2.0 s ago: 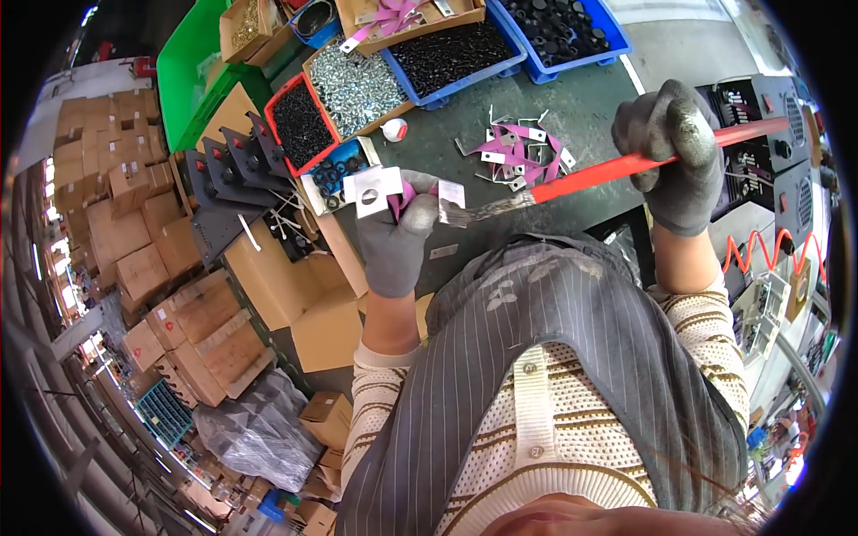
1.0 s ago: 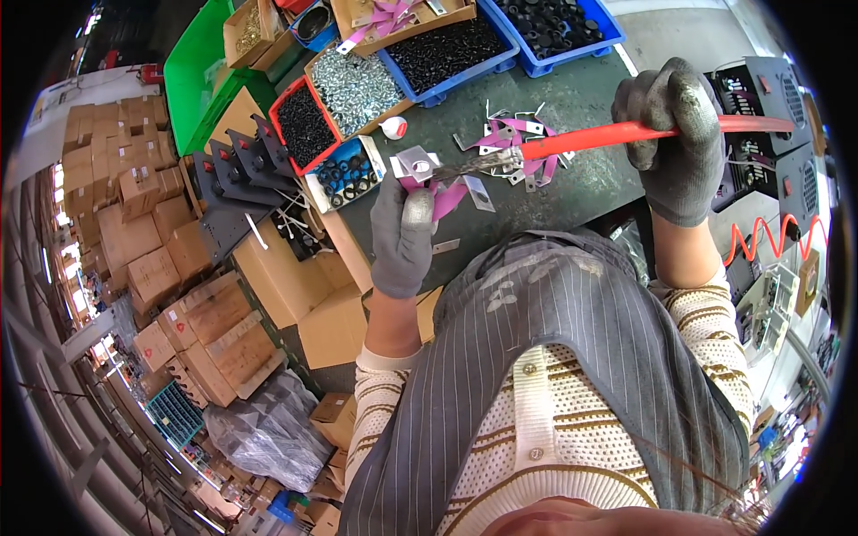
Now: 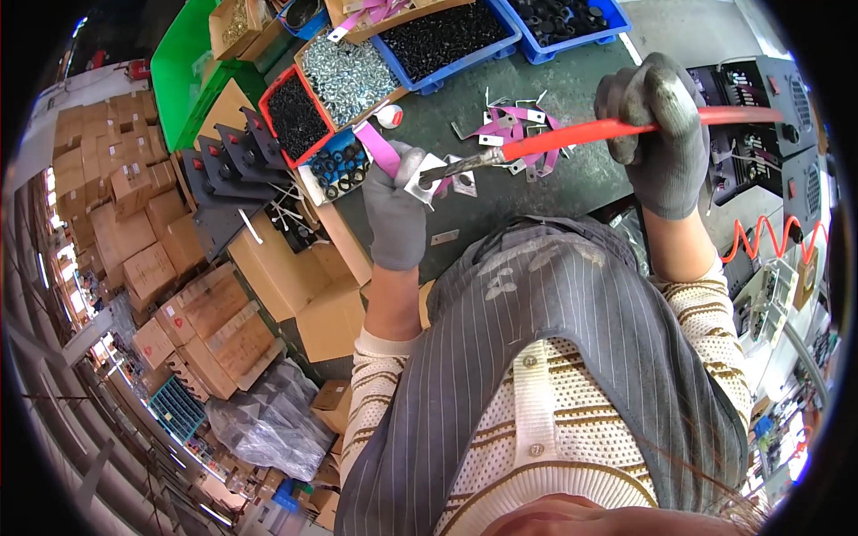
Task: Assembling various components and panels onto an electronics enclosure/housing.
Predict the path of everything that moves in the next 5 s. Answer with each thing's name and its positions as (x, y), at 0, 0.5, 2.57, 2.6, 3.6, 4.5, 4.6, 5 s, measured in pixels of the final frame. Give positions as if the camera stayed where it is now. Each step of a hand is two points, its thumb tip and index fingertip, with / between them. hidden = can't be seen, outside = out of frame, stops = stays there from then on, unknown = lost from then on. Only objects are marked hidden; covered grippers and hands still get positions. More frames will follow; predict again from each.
red-handled brush: (597, 131) (612, 168) (652, 123) (655, 113) (649, 117) (643, 115) (637, 112) (627, 122)
bunch of pink metal brackets: (409, 170) (409, 172) (432, 202) (436, 198) outside stops
bunch of pink metal brackets: hidden hidden hidden hidden hidden hidden (478, 141) (444, 162)
left hand: (427, 160)/(423, 152) (420, 160)/(418, 160) (448, 190)/(426, 184) (446, 186)/(426, 181) (467, 94)/(478, 84) (485, 123)/(471, 96) (482, 124)/(476, 99) (438, 177)/(432, 161)
right hand: (667, 73)/(651, 117) (689, 133)/(667, 148) (727, 76)/(704, 105) (733, 69)/(708, 98) (673, 96)/(656, 100) (661, 101)/(633, 101) (651, 97)/(621, 97) (629, 108)/(606, 107)

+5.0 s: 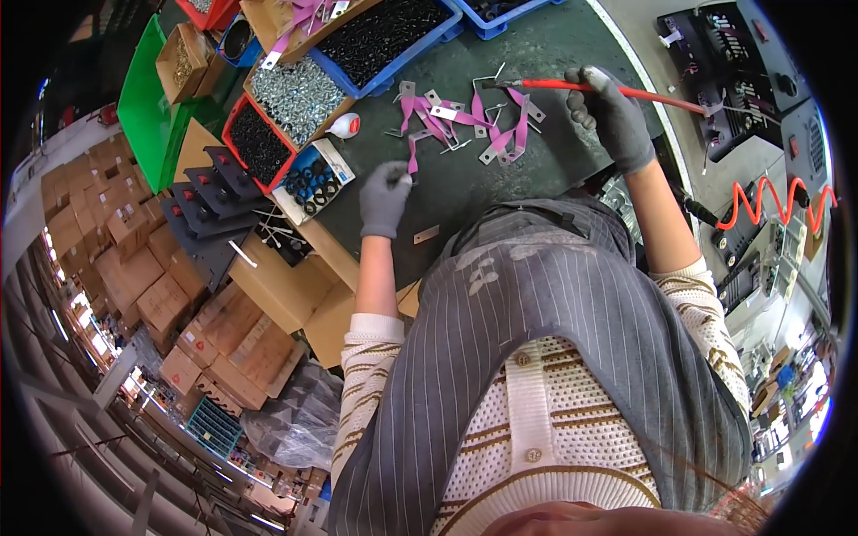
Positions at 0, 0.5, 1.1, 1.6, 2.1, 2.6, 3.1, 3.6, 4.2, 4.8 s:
red-handled brush: (597, 88) (565, 99) (601, 173) (606, 122) (603, 92) (538, 104) (546, 165) (592, 177) (613, 82) (606, 88)
bunch of pink metal brackets: (413, 158) (406, 142) (436, 180) (377, 141) (397, 135) (392, 204) (378, 227) (368, 229) (370, 147) (405, 112)
left hand: (408, 175)/(401, 159) (410, 152)/(407, 142) (416, 181)/(425, 170) (398, 132)/(384, 118) (401, 137)/(397, 128) (405, 193)/(392, 181) (395, 202)/(377, 187) (379, 205)/(361, 190) (400, 148)/(397, 139) (425, 111)/(419, 114)
right hand: (595, 73)/(570, 75) (564, 86)/(539, 87) (628, 166)/(616, 160) (603, 113)/(585, 119) (599, 78)/(582, 77) (549, 97)/(521, 89) (549, 169)/(534, 164) (597, 182)/(583, 171) (607, 68)/(588, 67) (594, 77)/(576, 75)

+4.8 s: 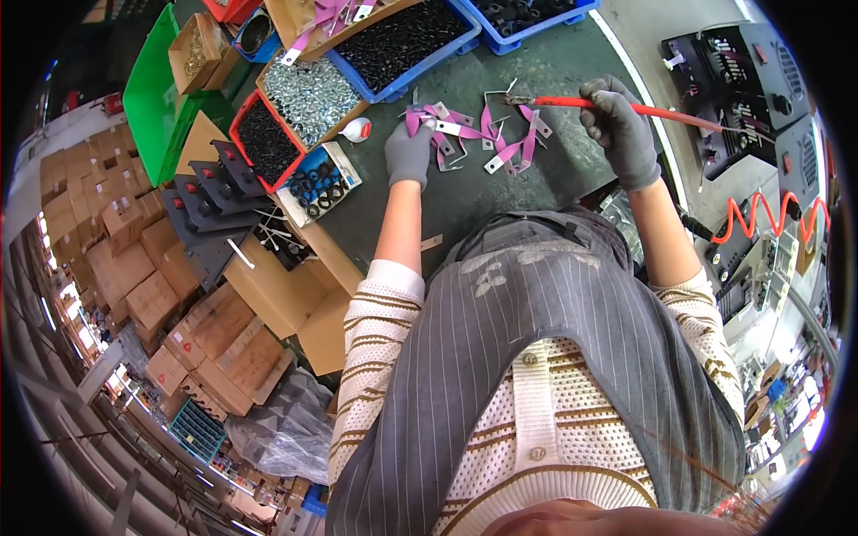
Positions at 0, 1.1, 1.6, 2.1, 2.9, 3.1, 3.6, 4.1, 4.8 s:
red-handled brush: (614, 106) (627, 112) (611, 178) (625, 159) (637, 102) (623, 104) (628, 102) (627, 114) (479, 44)
bunch of pink metal brackets: (414, 121) (405, 220) (386, 213) (389, 216) (351, 48) outside (341, 6) stops
bunch of pink metal brackets: hidden hidden hidden hidden (467, 115) (467, 115) (467, 115) (456, 126) (367, 192)
left hand: (435, 121)/(428, 124) (429, 212)/(422, 193) (414, 206)/(404, 185) (414, 207)/(407, 188) (367, 56)/(358, 46) (329, 5)/outside (472, 140)/(456, 119) (448, 136)/(441, 131) (416, 186)/(413, 180)
right hand: (604, 95)/(586, 93) (622, 120)/(602, 114) (600, 207)/(597, 195) (620, 196)/(615, 183) (617, 114)/(604, 112) (604, 111)/(591, 109) (617, 103)/(600, 98) (611, 114)/(595, 106) (470, 42)/(450, 36)

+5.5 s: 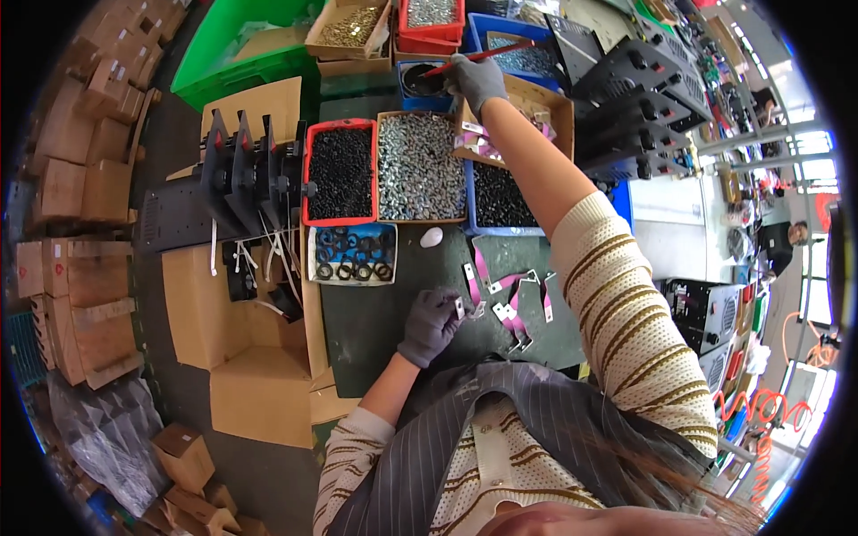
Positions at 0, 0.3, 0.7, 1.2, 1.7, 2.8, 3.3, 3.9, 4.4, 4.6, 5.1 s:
red-handled brush: (476, 58) (468, 56) (494, 68) (592, 244) (643, 362) (657, 370) (648, 386) (657, 336) (624, 353) (636, 359) (643, 368)
bunch of pink metal brackets: (456, 308) (429, 287) (457, 332) (601, 378) (709, 419) (684, 398) (699, 404) (572, 336) (632, 337) (679, 367) (687, 375)
left hand: (464, 314)/(462, 307) (445, 300)/(446, 295) (443, 316)/(453, 308) (443, 302)/(443, 300) (496, 359)/(495, 338) (501, 371)/(505, 353) (514, 364)/(511, 357) (463, 297)/(468, 285) (505, 296)/(505, 281) (515, 315)/(520, 289) (514, 325)/(516, 313)
right hand: (457, 55)/(454, 66) (452, 56)/(448, 65) (490, 62)/(479, 66) (629, 238)/(597, 229) (644, 367)/(632, 358) (666, 379)/(657, 371) (647, 393)/(650, 391) (667, 335)/(658, 324) (622, 353)/(610, 346) (636, 365)/(624, 357) (643, 376)/(631, 369)

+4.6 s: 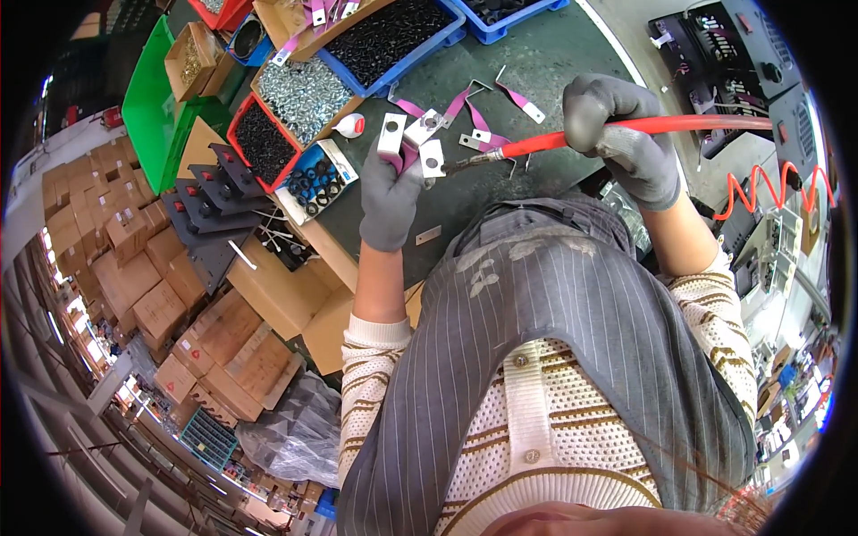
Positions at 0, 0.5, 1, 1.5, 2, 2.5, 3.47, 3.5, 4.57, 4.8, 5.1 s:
red-handled brush: (603, 131) (613, 142) (612, 130) (616, 91) (601, 99) (597, 95) (613, 121) (618, 123) (563, 93) (559, 98) (595, 81)
bunch of pink metal brackets: (410, 147) (414, 159) (416, 155) (382, 133) (398, 105) (430, 165) (437, 170) (439, 168) (429, 149) (430, 149) (395, 140)
left hand: (425, 155)/(418, 125) (423, 168)/(415, 155) (427, 161)/(416, 148) (409, 135)/(393, 125) (423, 107)/(399, 114) (433, 164)/(435, 146) (428, 168)/(434, 147) (428, 167)/(435, 146) (437, 142)/(449, 110) (444, 144)/(449, 110) (422, 138)/(419, 116)
right hand: (607, 142)/(581, 136) (618, 157)/(593, 152) (625, 134)/(595, 134) (616, 76)/(590, 80) (589, 88)/(568, 95) (594, 77)/(567, 88) (624, 108)/(599, 120) (623, 110)/(598, 121) (568, 75)/(533, 77) (566, 80)/(527, 78) (625, 74)/(577, 61)

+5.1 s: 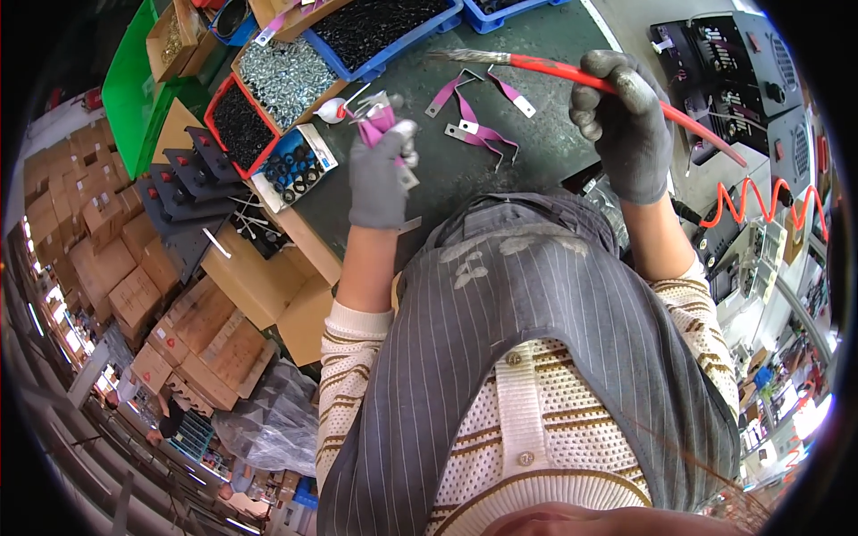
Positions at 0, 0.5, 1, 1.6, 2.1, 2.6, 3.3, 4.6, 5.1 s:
red-handled brush: (601, 83) (614, 98) (609, 106) (637, 159) (656, 113) (632, 113) (655, 168) (634, 115) (641, 142)
bunch of pink metal brackets: (379, 127) (442, 84) (398, 121) (415, 150) (436, 130) (478, 147) (428, 148) (496, 138) (427, 134)
left hand: (409, 127)/(406, 104) (452, 92)/(442, 83) (416, 121)/(420, 104) (437, 154)/(431, 128) (460, 137)/(446, 114) (473, 141)/(483, 130) (455, 153)/(449, 123) (488, 144)/(488, 132) (460, 136)/(452, 114)
right hand: (633, 80)/(584, 61) (619, 85)/(586, 75) (646, 108)/(614, 96) (692, 173)/(660, 177) (668, 115)/(650, 124) (638, 108)/(618, 106) (681, 177)/(662, 185) (633, 103)/(607, 97) (673, 146)/(657, 141)

